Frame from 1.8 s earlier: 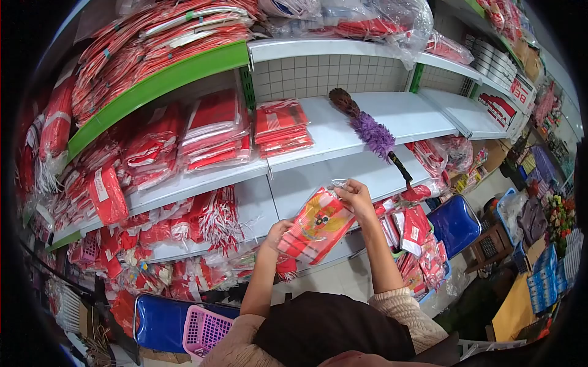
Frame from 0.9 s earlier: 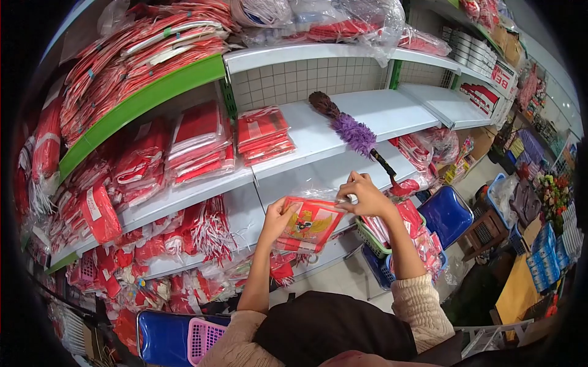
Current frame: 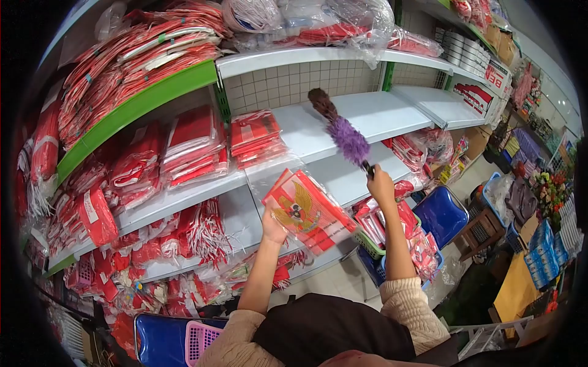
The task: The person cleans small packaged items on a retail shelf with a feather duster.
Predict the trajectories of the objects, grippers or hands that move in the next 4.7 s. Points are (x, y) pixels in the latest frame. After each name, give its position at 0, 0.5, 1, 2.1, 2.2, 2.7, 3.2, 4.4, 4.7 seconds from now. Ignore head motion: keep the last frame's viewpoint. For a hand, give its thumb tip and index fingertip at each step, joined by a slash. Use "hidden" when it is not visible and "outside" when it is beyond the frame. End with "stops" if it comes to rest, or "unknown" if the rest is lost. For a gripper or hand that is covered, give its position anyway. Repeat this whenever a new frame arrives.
purple and brown feather duster: (346, 138) (347, 234) (352, 224) (342, 133) (342, 132) (345, 135) (345, 135) (324, 228) (351, 203)
red flag packet with loose clear wrapper: (309, 211) (321, 183) (343, 180) (305, 203) (306, 202) (320, 192) (302, 204) (309, 189) (308, 203)
left hand: (269, 197)/(285, 189) (284, 179)/(298, 173) (301, 178)/(316, 173) (271, 187)/(289, 179) (269, 185)/(288, 178) (287, 180)/(280, 171) (272, 200)/(289, 192) (286, 198)/(292, 200) (284, 197)/(290, 201)
right hand: (372, 179)/(376, 172) (378, 249)/(381, 246) (377, 250)/(382, 248) (359, 155)/(363, 148) (349, 158)/(356, 147) (336, 189)/(335, 178) (334, 179)/(336, 159) (359, 249)/(367, 251) (366, 247)/(372, 249)

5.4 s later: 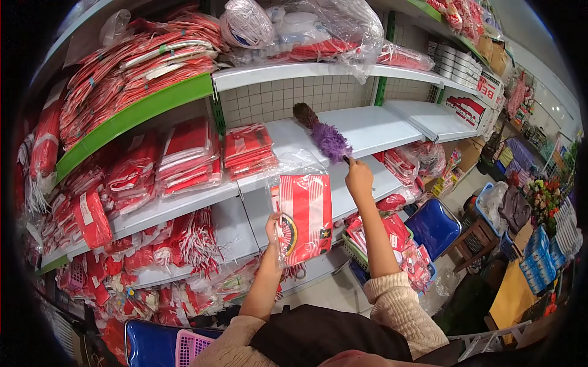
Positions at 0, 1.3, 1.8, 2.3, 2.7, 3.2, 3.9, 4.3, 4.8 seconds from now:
red flag packet with loose clear wrapper: (301, 216) (311, 230) (309, 233) (288, 233) (280, 197) (257, 138) (250, 136) stops
left hand: (277, 212)/(286, 217) (292, 200)/(296, 197) (277, 206)/(279, 205) (260, 212)/(264, 197) (246, 178)/(240, 176) (217, 105)/(214, 108) (263, 153)/(250, 137) (261, 155)/(254, 138) (274, 188)/(269, 169)
right hand: (352, 172)/(353, 159) (338, 208)/(335, 210) (342, 204)/(345, 202) (310, 218)/(309, 196) (305, 179)/(309, 173) (271, 94)/(271, 96) (256, 116)/(261, 116) (260, 115)/(262, 116) (280, 171)/(283, 157)

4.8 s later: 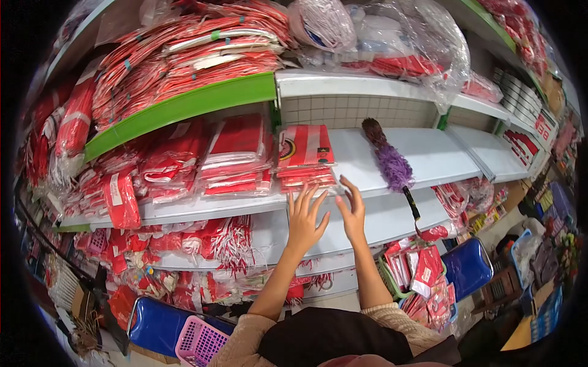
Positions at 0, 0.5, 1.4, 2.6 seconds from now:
red flag packet with gold eagle: hidden hidden (437, 318) (457, 323)
left hand: (328, 213)/(326, 192) (381, 265)/(385, 253) (420, 323)/(423, 317) (434, 319)/(426, 331)
right hand: (338, 197)/(343, 180) (394, 267)/(401, 257) (426, 337)/(426, 334) (460, 337)/(458, 331)

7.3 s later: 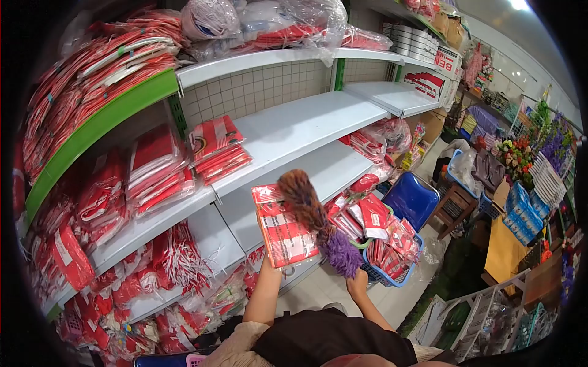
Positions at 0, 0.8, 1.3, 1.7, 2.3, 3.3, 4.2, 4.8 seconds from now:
purple and brown feather duster: (334, 246) (301, 134) (309, 132) (309, 132) (309, 131) (344, 205) (343, 212) (326, 137)
right hand: (347, 272)/(350, 271) (317, 154)/(320, 146) (297, 216)/(298, 203) (313, 194)/(317, 181) (321, 158)/(328, 147) (354, 240)/(358, 237) (353, 247)/(355, 246) (343, 173)/(345, 168)

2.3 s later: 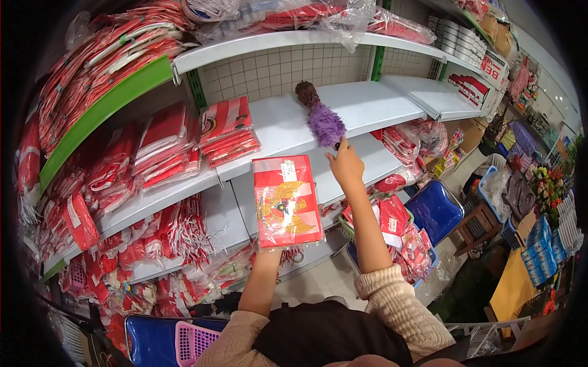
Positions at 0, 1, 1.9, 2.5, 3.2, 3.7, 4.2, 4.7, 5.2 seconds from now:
purple and brown feather duster: (324, 123) (354, 209) (352, 215) (347, 131) (330, 118) stops
red flag packet with gold eagle: hidden hidden hidden hidden (273, 178) (235, 114) (227, 117) stops
right hand: (334, 155)/(345, 144) (357, 249)/(362, 246) (354, 255)/(358, 255) (358, 175)/(362, 169) (292, 164)/(290, 156) (250, 91)/(251, 85) (231, 111)/(238, 105) (233, 113)/(242, 103) (247, 140)/(252, 126)

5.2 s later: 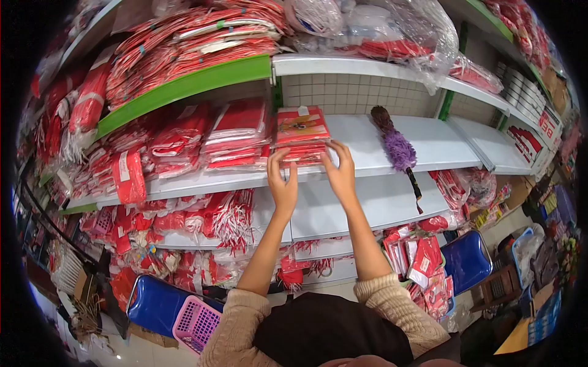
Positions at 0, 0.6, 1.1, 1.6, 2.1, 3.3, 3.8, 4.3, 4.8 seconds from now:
red flag packet with gold eagle: hidden hidden (418, 314) (418, 314) (420, 311) (458, 302) (452, 284) (410, 264) (340, 213)
left hand: (295, 162)/(289, 150) (414, 230)/(418, 231) (432, 303)/(434, 303) (415, 306)/(416, 306) (411, 318)/(413, 315) (454, 287)/(457, 291) (454, 269)/(457, 265) (402, 239)/(408, 243) (315, 190)/(337, 187)
right hand: (325, 153)/(331, 141) (431, 246)/(440, 238) (428, 319)/(432, 317) (413, 324)/(412, 323) (416, 309)/(418, 312) (446, 322)/(449, 319) (461, 302)/(465, 296) (430, 267)/(436, 260) (408, 181)/(416, 174)

